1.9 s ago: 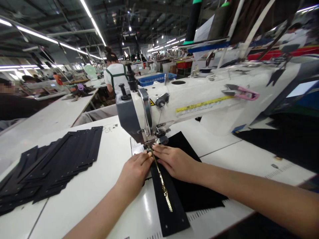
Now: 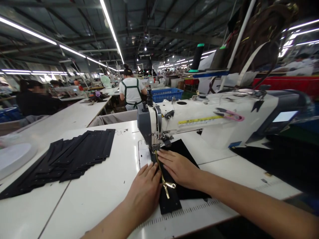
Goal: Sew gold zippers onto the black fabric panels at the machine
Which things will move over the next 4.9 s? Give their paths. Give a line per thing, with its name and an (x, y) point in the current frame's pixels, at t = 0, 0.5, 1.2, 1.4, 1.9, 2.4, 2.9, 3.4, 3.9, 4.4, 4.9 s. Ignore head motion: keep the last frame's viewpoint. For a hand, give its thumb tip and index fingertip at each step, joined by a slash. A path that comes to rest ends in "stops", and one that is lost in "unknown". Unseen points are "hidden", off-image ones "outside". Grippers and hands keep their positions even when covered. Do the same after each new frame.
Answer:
black fabric panel with gold zipper: (177, 174) (176, 175) (174, 167) (176, 165) (174, 158) (174, 163) (176, 167) (175, 162) (172, 153) (169, 150) (170, 151)
left hand: (160, 182)/(164, 172) (161, 181)/(164, 171) (154, 200)/(164, 180) (157, 208)/(166, 185) (159, 183)/(158, 185) (161, 188)/(166, 187) (160, 189)/(167, 187) (160, 180)/(165, 180) (158, 164)/(161, 168) (156, 159)/(157, 162) (153, 162)/(156, 163)
right hand: (166, 168)/(158, 162) (163, 165)/(158, 160) (171, 189)/(164, 176) (174, 195)/(168, 191) (166, 177)/(169, 184) (163, 171)/(157, 165) (168, 175)/(161, 166) (167, 167)/(160, 160) (163, 156)/(157, 154) (160, 155)/(158, 153) (158, 153)/(160, 154)

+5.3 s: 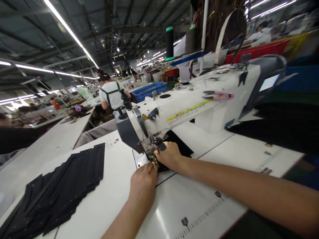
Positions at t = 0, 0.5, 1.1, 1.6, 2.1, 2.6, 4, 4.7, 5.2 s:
black fabric panel with gold zipper: (168, 149) (167, 153) (166, 149) (163, 150) (163, 149) (162, 149) (178, 161) (187, 163) (181, 166)
left hand: (152, 172)/(157, 171) (152, 178)/(159, 174) (151, 171)/(156, 167) (153, 170)/(157, 168) (152, 165)/(154, 165) (151, 163)/(153, 164) (139, 164)/(143, 171) (205, 184)/(199, 163) (150, 170)/(153, 165)
right hand: (155, 151)/(158, 153) (164, 177)/(157, 171) (161, 168)/(153, 165) (162, 165)/(155, 164) (159, 161)/(154, 162) (159, 160)/(155, 163) unknown

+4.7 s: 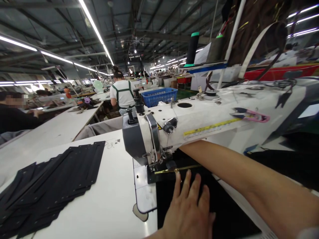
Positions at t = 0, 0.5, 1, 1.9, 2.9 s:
black fabric panel with gold zipper: (194, 186) (188, 189) (186, 185) (183, 184) (205, 202)
left hand: (216, 221)/(211, 190) (150, 185)/(154, 180) (153, 184)/(158, 180) (152, 177)/(155, 178) (152, 200)/(151, 181)

